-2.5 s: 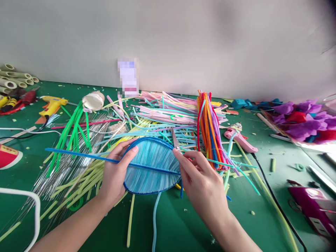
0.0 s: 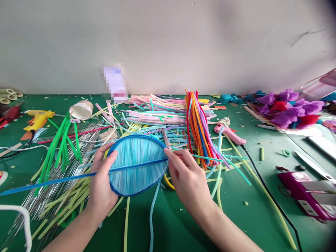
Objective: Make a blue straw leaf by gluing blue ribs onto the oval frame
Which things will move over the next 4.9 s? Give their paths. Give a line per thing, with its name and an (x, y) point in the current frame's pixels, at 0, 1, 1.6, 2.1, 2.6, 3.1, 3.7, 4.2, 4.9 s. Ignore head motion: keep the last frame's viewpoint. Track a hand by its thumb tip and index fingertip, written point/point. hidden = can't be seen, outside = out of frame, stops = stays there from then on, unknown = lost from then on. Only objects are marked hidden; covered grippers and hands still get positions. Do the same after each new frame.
blue oval straw leaf with stem: (138, 165) (141, 131) (186, 136) (176, 141) (167, 145) (170, 150) (167, 154) (166, 155) (167, 157)
left hand: (117, 149)/(114, 145) (104, 116)/(122, 113) (132, 111)/(147, 108) (158, 105)/(160, 96) (160, 112)/(161, 103) (161, 113)/(162, 105) (165, 113)/(164, 110) (167, 114)/(162, 113) (171, 121)/(166, 113)
right hand: (174, 161)/(165, 150) (180, 127)/(179, 121) (206, 93)/(193, 97) (186, 103)/(180, 98) (190, 103)/(188, 101) (188, 108)/(185, 109) (192, 112)/(178, 115) (188, 113)/(176, 116) (189, 112)/(175, 117)

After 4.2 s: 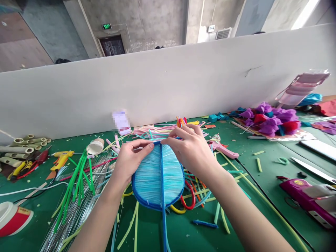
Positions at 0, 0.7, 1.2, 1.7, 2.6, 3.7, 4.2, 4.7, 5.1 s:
blue oval straw leaf with stem: (160, 176) (162, 177) (163, 176) (164, 176) (163, 177) (161, 184) (161, 186) (161, 185) (159, 180)
left hand: (156, 144)/(155, 143) (160, 149)/(158, 143) (150, 146)/(155, 142) (157, 154)/(158, 141) (155, 150)/(159, 141) (159, 151)/(158, 144) (161, 152)/(159, 145) (160, 152)/(158, 144) (156, 147)/(151, 140)
right hand: (171, 141)/(164, 144) (172, 140)/(164, 144) (170, 142)/(165, 145) (170, 144)/(165, 145) (171, 143)/(162, 145) (166, 148)/(161, 150) (168, 151)/(163, 153) (169, 148)/(162, 150) (162, 151)/(155, 151)

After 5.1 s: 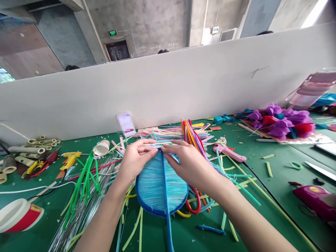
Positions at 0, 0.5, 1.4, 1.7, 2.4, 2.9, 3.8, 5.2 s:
blue oval straw leaf with stem: (163, 182) (164, 184) (165, 188) (166, 189) (165, 184) (166, 182) (170, 159) (149, 130)
left hand: (160, 149)/(156, 142) (161, 152)/(159, 145) (162, 156)/(164, 151) (162, 156)/(162, 153) (149, 140)/(151, 143) (148, 141)/(146, 150) (159, 154)/(161, 156) (141, 135)/(144, 146)
right hand: (166, 153)/(159, 153) (168, 147)/(171, 158) (167, 150)/(171, 160) (166, 150)/(170, 161) (167, 147)/(175, 158) (168, 145)/(174, 156) (182, 130)/(178, 133) (154, 157)/(153, 156)

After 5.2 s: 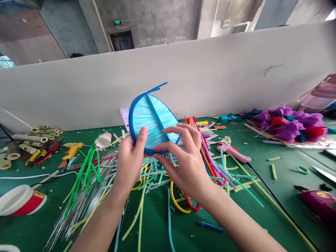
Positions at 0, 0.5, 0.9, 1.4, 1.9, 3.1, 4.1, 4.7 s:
blue oval straw leaf with stem: (155, 124) (156, 127) (157, 123) (140, 106) (143, 119) (143, 123) (152, 121) (147, 119)
left hand: (146, 128)/(148, 140) (150, 128)/(151, 138) (157, 133)/(159, 133) (155, 132)/(152, 127) (166, 139)/(155, 126) (161, 135)/(148, 119) (159, 133)/(152, 121) (163, 138)/(155, 125)
right hand: (159, 152)/(157, 151) (163, 151)/(158, 154) (166, 148)/(161, 151) (176, 132)/(172, 144) (171, 133)/(171, 150) (176, 134)/(175, 127) (177, 136)/(177, 129) (171, 142)/(174, 125)

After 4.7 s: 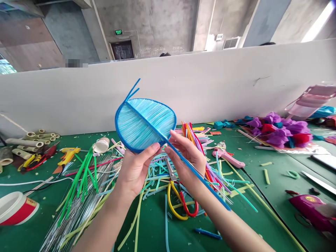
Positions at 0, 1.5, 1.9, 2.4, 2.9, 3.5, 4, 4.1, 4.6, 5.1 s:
blue oval straw leaf with stem: (146, 125) (146, 128) (146, 134) (147, 135) (144, 131) (148, 130) (153, 127) (155, 126) (156, 123) (161, 123)
left hand: (160, 144)/(153, 131) (148, 138)/(141, 127) (145, 136)/(142, 128) (145, 137)/(144, 131) (142, 133)/(139, 130) (148, 135)/(147, 136) (139, 132)/(144, 139) (141, 134)/(144, 143) (146, 137)/(150, 146) unknown
right hand: (168, 147)/(171, 132) (168, 156)/(171, 160) (166, 155)/(161, 157) (164, 158)/(159, 161) (159, 155)/(156, 156) (159, 147)/(158, 168) (161, 143)/(158, 152) (157, 145)/(156, 149) (160, 146)/(159, 145) (161, 144)/(155, 149)

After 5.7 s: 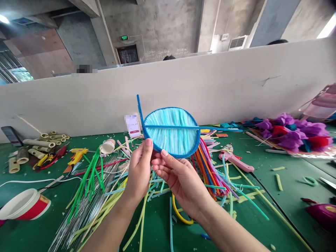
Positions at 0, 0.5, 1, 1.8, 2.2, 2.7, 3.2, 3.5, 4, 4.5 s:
blue oval straw leaf with stem: (172, 131) (174, 132) (175, 128) (181, 126) (178, 128) (174, 128) (176, 122) (166, 121) (163, 125) (159, 132)
left hand: (151, 139)/(153, 155) (151, 140)/(153, 157) (155, 142)/(155, 158) (158, 145)/(160, 160) (161, 145)/(158, 162) (154, 140)/(161, 141) (159, 141)/(162, 145) (150, 136)/(152, 137) (164, 145)/(159, 136) (163, 144)/(152, 130)
right hand: (161, 149)/(153, 157) (163, 148)/(156, 156) (165, 147)/(159, 154) (167, 147)/(162, 151) (166, 149)/(165, 156) (168, 148)/(169, 157) (169, 148)/(167, 153) (181, 137)/(180, 146) (185, 134)/(184, 142) (187, 133)/(183, 136)

